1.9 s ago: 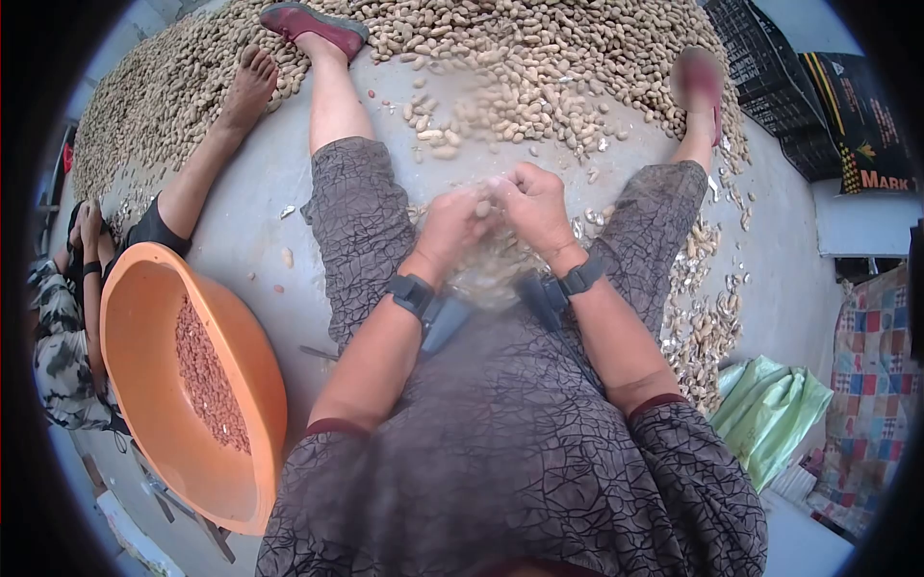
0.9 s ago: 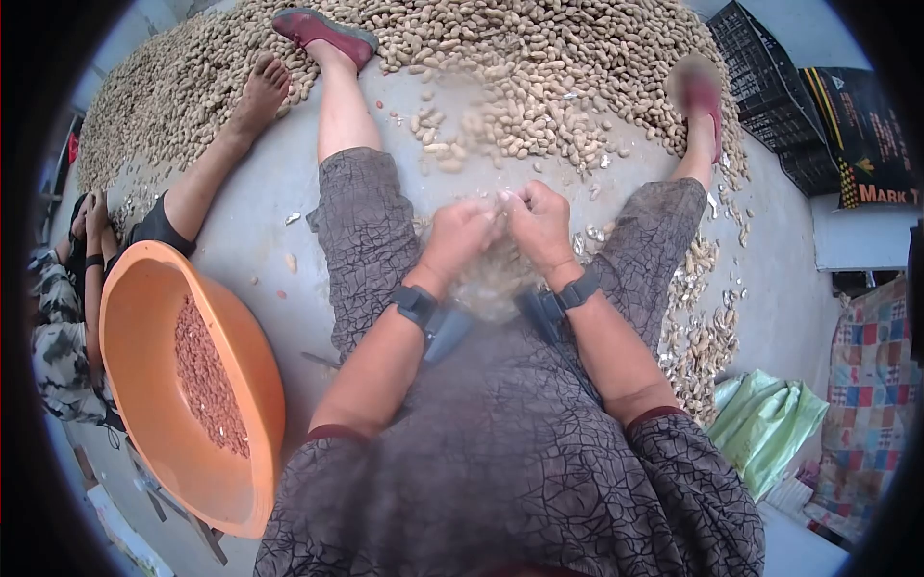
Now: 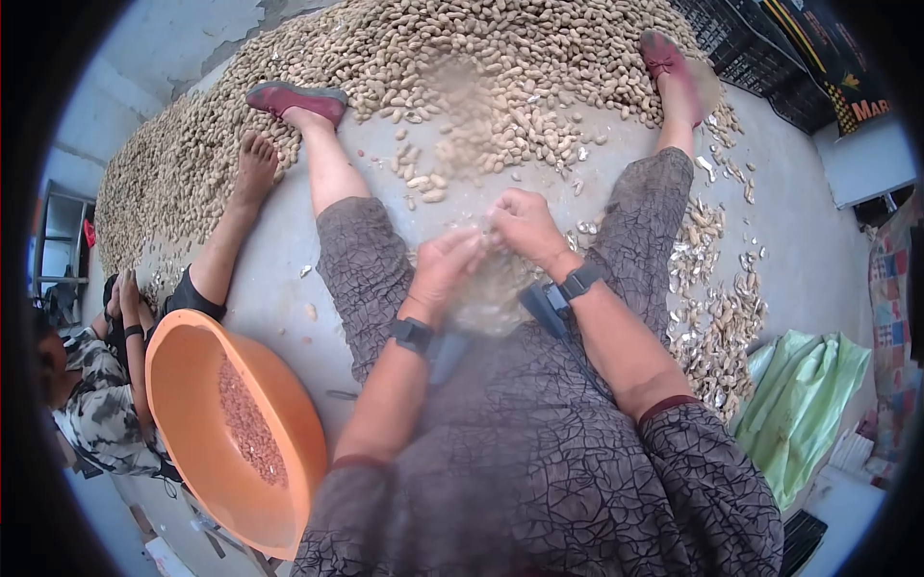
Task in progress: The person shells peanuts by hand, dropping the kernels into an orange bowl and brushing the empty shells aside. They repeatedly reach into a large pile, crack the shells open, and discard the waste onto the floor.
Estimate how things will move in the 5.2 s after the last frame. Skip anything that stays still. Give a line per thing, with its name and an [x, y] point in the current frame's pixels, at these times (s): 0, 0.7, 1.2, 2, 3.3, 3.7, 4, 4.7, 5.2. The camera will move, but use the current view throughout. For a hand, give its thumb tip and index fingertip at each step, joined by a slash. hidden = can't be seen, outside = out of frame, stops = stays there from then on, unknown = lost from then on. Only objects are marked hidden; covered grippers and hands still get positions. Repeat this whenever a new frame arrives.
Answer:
peanut in shell: [488, 226] [515, 215] [477, 232] [481, 249] [469, 233] [466, 234] [468, 236] hidden hidden
left hand: [476, 239]/[483, 230] [475, 245]/[476, 237] [476, 242]/[478, 232] [478, 253]/[486, 253] [455, 229]/[468, 219] [454, 228]/[466, 228] [457, 231]/[470, 236] [422, 229]/[431, 225] [414, 225]/[427, 225]
right hand: [490, 211]/[492, 219] [514, 192]/[510, 204] [483, 236]/[481, 234] [485, 253]/[484, 252] [468, 231]/[467, 237] [469, 232]/[474, 232] [470, 235]/[473, 230] [468, 223]/[475, 221] [431, 199]/[433, 195]

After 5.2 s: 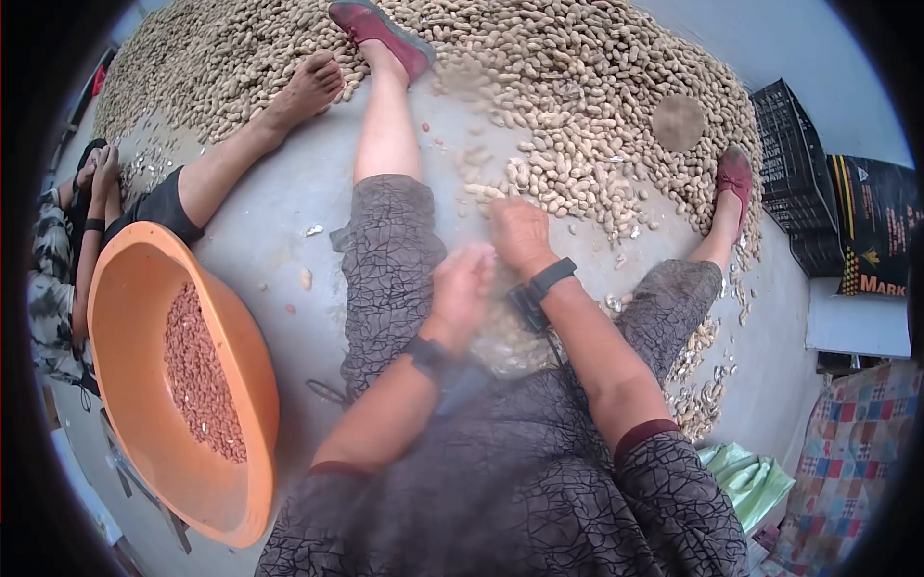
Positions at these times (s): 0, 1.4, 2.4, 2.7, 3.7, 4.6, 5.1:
handful of peanuts in shells: [498, 206] [533, 275] [540, 282] [538, 284] [535, 283] [516, 282] [533, 281]
left hand: [472, 243]/[486, 249] [520, 276]/[528, 277] [534, 285]/[548, 277] [535, 280]/[544, 285] [520, 277]/[535, 265] [501, 252]/[515, 271] [532, 277]/[537, 277]
right hand: [493, 219]/[495, 215] [531, 282]/[527, 273] [536, 288]/[523, 285] [544, 278]/[536, 290] [537, 274]/[527, 285] [523, 296]/[537, 291] [538, 278]/[539, 280]

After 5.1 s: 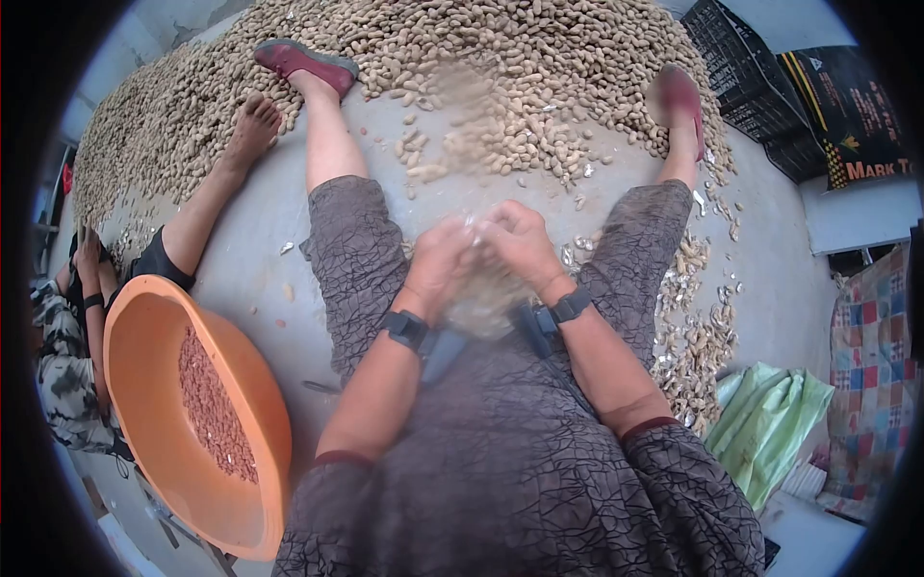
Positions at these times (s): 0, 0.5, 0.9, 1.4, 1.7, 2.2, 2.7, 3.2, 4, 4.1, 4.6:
handful of peanuts in shells: hidden hidden hidden hidden [502, 158] [505, 150] [476, 215] [473, 218] [482, 231] [483, 232] [481, 223]
left hand: [473, 227]/[479, 226] [475, 246]/[483, 249] [470, 239]/[478, 243] [449, 218]/[460, 224] [444, 215]/[457, 224] [450, 220]/[461, 223] [454, 215]/[473, 219] [466, 225]/[477, 217] [479, 238]/[493, 232] [480, 238]/[492, 233] [475, 228]/[488, 214]
right hand: [478, 226]/[482, 229] [487, 240]/[487, 234] [478, 243]/[482, 239] [495, 215]/[502, 215] [500, 174]/[496, 165] [500, 164]/[498, 160] [480, 202]/[477, 196] [472, 215]/[467, 213] [477, 225]/[464, 224] [476, 224]/[464, 225] [472, 228]/[458, 232]

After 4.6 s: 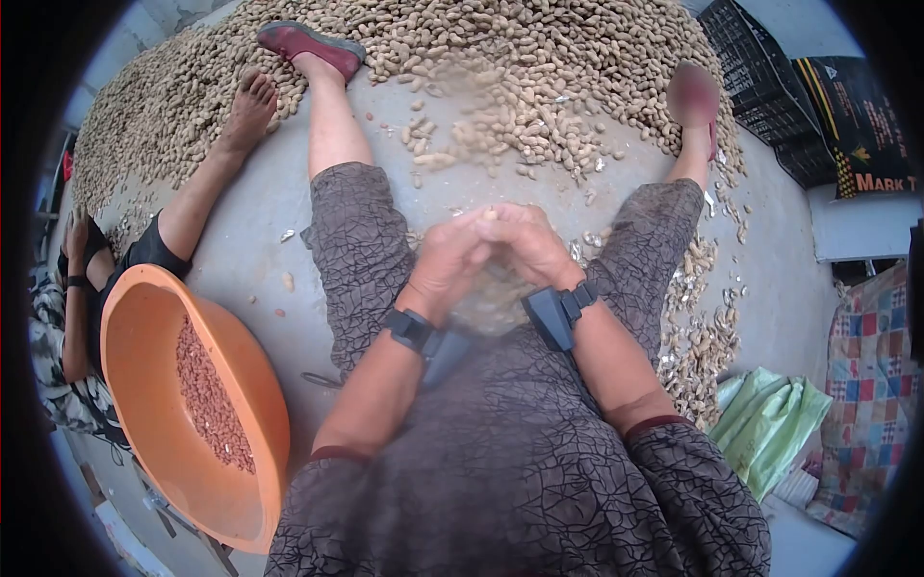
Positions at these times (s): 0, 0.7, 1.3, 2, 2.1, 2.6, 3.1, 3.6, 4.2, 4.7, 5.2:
handful of peanuts in shells: [491, 218] [489, 214] [488, 208] [507, 213] [509, 213] [502, 222] [514, 223] [522, 227] [505, 217] [497, 224] [495, 222]
left hand: [485, 222]/[498, 208] [482, 223]/[496, 215] [486, 220]/[493, 209] [179, 303]/[182, 286] [166, 330]/[163, 320] [375, 239]/[391, 227] [509, 234]/[518, 214] [516, 252]/[525, 232] [497, 224]/[507, 212] [493, 226]/[506, 213] [478, 218]/[496, 211]
right hand: [482, 223]/[467, 226] [488, 213]/[477, 222] [490, 213]/[484, 201] [509, 204]/[508, 209] [509, 206]/[508, 212] [507, 217]/[506, 219] [513, 233]/[505, 218] [510, 237]/[499, 234] [517, 226]/[508, 226] [503, 217]/[496, 237] [499, 220]/[489, 227]

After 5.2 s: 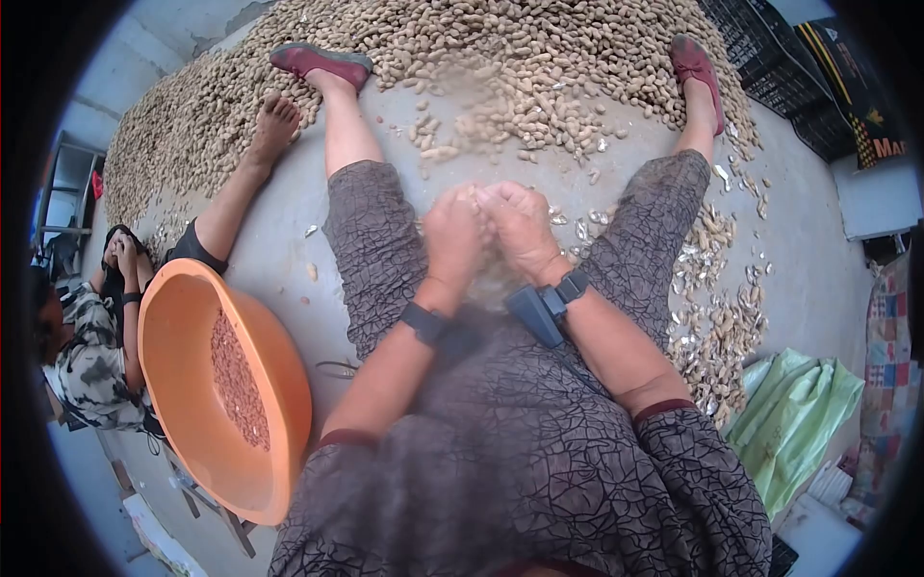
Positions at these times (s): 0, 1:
handful of peanuts in shells: [481, 198] [466, 218]
left hand: [466, 195]/[483, 188] [450, 204]/[469, 215]
right hand: [482, 194]/[475, 201] [474, 225]/[484, 221]

